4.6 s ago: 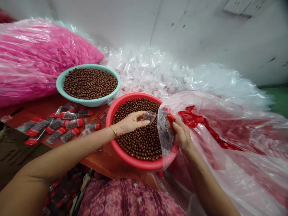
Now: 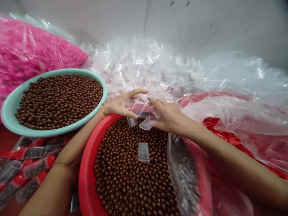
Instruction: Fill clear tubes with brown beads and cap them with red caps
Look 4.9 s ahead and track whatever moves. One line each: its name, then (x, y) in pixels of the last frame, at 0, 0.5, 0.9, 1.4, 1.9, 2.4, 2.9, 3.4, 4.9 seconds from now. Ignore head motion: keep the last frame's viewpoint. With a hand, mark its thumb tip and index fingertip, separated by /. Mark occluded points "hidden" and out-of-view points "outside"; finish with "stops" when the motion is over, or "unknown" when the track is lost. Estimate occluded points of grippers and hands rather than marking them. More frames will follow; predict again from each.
bunch of clear plastic tubes: (142, 112) (141, 130) (145, 137) (132, 134) stops
clear plastic tube: hidden hidden hidden hidden hidden hidden hidden (146, 168) (145, 183)
red cap: hidden hidden hidden hidden hidden hidden (253, 183) (230, 193) (157, 193)
left hand: (138, 118)/(148, 94) (139, 119)/(146, 108) (132, 132)/(145, 125) (131, 152)/(132, 146) (126, 162)/(130, 154) (122, 181)/(119, 178) (143, 167)/(147, 166) (151, 188)/(152, 165) (149, 197)/(146, 184)
right hand: (149, 123)/(143, 104) (153, 99)/(153, 98) unknown

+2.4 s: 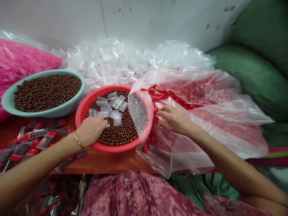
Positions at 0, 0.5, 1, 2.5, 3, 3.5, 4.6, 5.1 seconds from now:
clear plastic tube: hidden hidden (114, 112) (116, 122) (119, 126) (51, 136) hidden hidden
red cap: hidden (165, 105) (145, 104) (120, 119) (120, 124) (58, 137) hidden hidden
left hand: (103, 124)/(103, 127) (119, 122)/(123, 122) (116, 118)/(118, 111) (118, 125)/(118, 123) (121, 127)/(119, 121) (57, 142)/(55, 143) (108, 116)/(110, 116) (112, 123)/(112, 126)
right hand: (159, 119)/(156, 115) (163, 107)/(164, 106) (143, 108)/(142, 107) (114, 106)/(114, 113) (109, 102)/(105, 98) (153, 106)/(153, 105) unknown

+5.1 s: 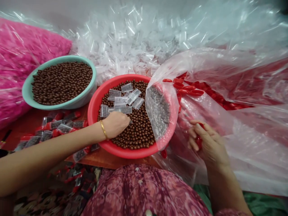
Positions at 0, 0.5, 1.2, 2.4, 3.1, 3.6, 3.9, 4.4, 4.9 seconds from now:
clear plastic tube: hidden (137, 109) (131, 109) (131, 113) (131, 112) (133, 121) (130, 128) (131, 119) (131, 120)
red cap: (201, 127) (196, 120) (141, 100) hidden (135, 108) (137, 119) (136, 128) (139, 116) (136, 117)
left hand: (126, 121)/(125, 124) (138, 115)/(141, 109) (136, 117)/(137, 112) (139, 119)/(136, 114) (135, 121)/(135, 117) (132, 123)/(133, 125) (131, 127)/(131, 126) (134, 125)/(128, 123) (132, 126)/(128, 125)
right hand: (193, 124)/(191, 123) (196, 122)/(191, 120) (144, 103)/(137, 99) unknown

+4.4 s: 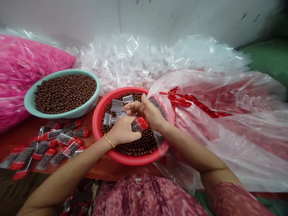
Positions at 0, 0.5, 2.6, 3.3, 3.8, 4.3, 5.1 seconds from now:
clear plastic tube: (136, 126) (135, 127) (71, 140) hidden hidden hidden hidden
red cap: (143, 123) (140, 124) (81, 143) hidden hidden hidden hidden
clear plastic tube: hidden hidden (128, 124) (137, 119) (143, 116) (137, 118) (137, 121)
red cap: hidden hidden hidden (196, 129) (187, 124) (150, 104) (140, 114)
left hand: (138, 132)/(133, 130) (136, 133)/(133, 131) (76, 145)/(72, 142) (135, 131)/(134, 134) (146, 122)/(148, 116) (143, 123)/(140, 123) (142, 126)/(141, 122)
right hand: (143, 91)/(121, 111) (134, 101)/(119, 106) (163, 153)/(164, 149) (188, 131)/(187, 128) (180, 126)/(178, 124) (149, 108)/(145, 106) (141, 116)/(133, 114)

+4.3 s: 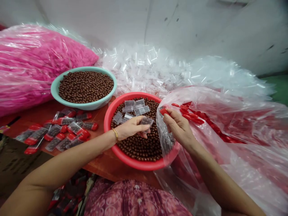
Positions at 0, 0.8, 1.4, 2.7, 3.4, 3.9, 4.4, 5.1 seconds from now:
clear plastic tube: (147, 122) (146, 125) (147, 124) (145, 127) (145, 132) (128, 128) (91, 124) hidden
red cap: (164, 112) (151, 120) (156, 115) (149, 126) (150, 130) (133, 125) (99, 125) hidden
red cap: hidden hidden hidden hidden hidden hidden (187, 122) (191, 126)
left hand: (155, 128)/(150, 127) (152, 131)/(151, 127) (152, 130)/(150, 127) (145, 134)/(144, 132) (146, 139)/(144, 137) (135, 129)/(132, 129) (91, 127)/(89, 124) (138, 120)/(138, 111)
right hand: (164, 115)/(158, 113) (153, 121)/(145, 117) (155, 121)/(150, 111) (156, 135)/(148, 124) (156, 108)/(138, 98) (174, 108)/(161, 103) (183, 123)/(187, 123) (188, 128)/(190, 126)

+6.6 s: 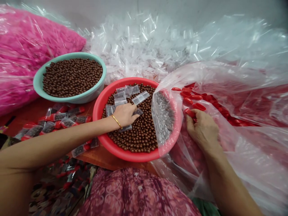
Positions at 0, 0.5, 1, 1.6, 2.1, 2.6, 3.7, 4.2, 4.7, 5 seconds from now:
clear plastic tube: (138, 112) (143, 111) (139, 105) (139, 105) (137, 105) (136, 104) (140, 118) (123, 116) hidden hidden
red cap: (190, 113) (190, 113) (205, 112) (164, 96) (142, 97) (139, 98) (144, 117) (129, 115) hidden hidden
red cap: hidden hidden hidden hidden hidden hidden hidden hidden (188, 102) (199, 115)
left hand: (138, 115)/(134, 111) (148, 111)/(144, 112) (141, 110)/(141, 103) (140, 110)/(142, 104) (142, 111)/(144, 105) (141, 109)/(139, 107) (141, 124)/(139, 118) (123, 119)/(120, 119) (95, 114)/(96, 112) (134, 116)/(132, 111)
right hand: (187, 115)/(188, 113) (187, 115)/(188, 112) (198, 114)/(196, 110) (160, 100)/(162, 105) (146, 102)/(140, 96) (148, 103)/(137, 95) (144, 90)/(129, 86) (162, 86)/(146, 84) (189, 104)/(189, 104) (197, 116)/(194, 117)

